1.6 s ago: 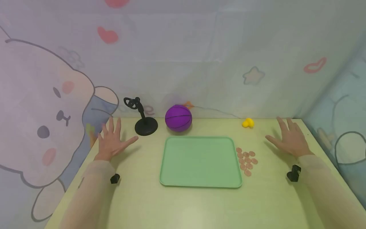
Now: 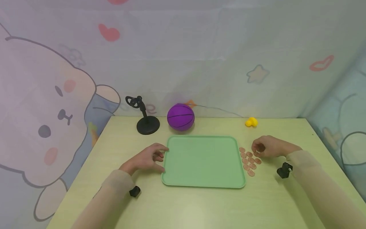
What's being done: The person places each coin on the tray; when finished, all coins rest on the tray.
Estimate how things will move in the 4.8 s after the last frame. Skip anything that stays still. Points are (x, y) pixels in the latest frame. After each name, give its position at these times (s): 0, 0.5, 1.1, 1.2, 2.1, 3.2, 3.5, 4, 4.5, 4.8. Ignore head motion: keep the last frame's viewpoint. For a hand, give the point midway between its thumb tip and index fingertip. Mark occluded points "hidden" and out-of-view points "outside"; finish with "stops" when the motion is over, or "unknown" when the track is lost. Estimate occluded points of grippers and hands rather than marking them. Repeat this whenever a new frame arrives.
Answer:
copper coin: (256, 153) (255, 153) (252, 151) (250, 150) (219, 147) (198, 149) (195, 148) stops
right hand: (251, 151) (252, 152) (245, 149) (243, 147) (214, 146) (195, 147) (192, 145) (190, 145) (201, 146) (213, 146)

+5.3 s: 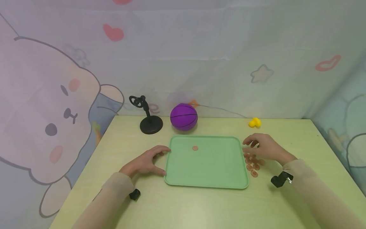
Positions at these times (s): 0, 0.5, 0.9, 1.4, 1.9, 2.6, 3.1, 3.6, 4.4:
right hand: (238, 146) (251, 156) (254, 160) (254, 160) (254, 159) (255, 159) (255, 158) (254, 160) (252, 158)

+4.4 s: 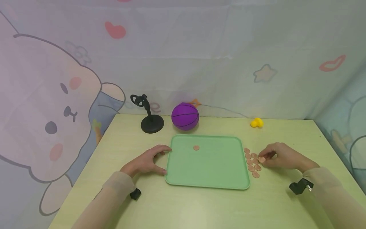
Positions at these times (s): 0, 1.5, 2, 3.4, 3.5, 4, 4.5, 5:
copper coin: (261, 159) (218, 148) (210, 146) (205, 148) stops
right hand: (254, 158) (213, 147) (206, 146) (202, 146) (202, 145) (214, 144) (233, 145) (248, 151)

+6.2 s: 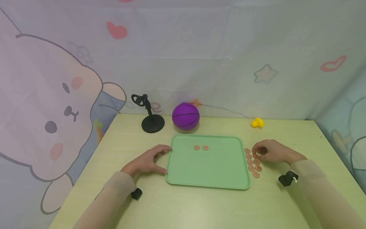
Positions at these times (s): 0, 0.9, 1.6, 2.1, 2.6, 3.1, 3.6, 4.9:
copper coin: (256, 156) (256, 155) (257, 155) (257, 155) (259, 156) (260, 156) (252, 150) (217, 148)
right hand: (249, 154) (249, 153) (251, 154) (252, 153) (252, 154) (252, 154) (246, 149) (213, 147)

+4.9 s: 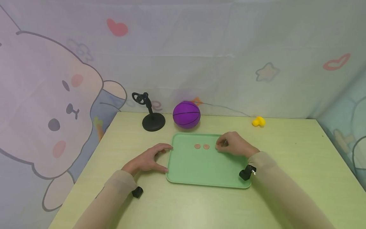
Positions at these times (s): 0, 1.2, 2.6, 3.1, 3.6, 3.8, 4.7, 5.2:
right hand: (214, 146) (211, 145) (241, 144) (245, 147) (242, 147) (242, 147) (245, 149) (246, 149)

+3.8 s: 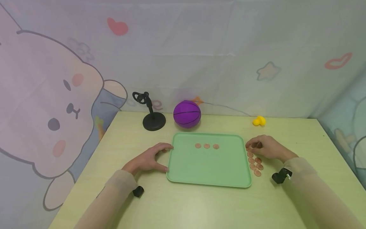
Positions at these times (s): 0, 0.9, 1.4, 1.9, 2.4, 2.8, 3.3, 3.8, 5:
copper coin: (249, 149) (250, 150) (251, 150) (251, 150) (252, 150) (253, 151) (256, 150) (257, 150) (245, 146)
right hand: (243, 147) (245, 148) (246, 149) (247, 148) (247, 148) (247, 148) (249, 149) (250, 149) (239, 145)

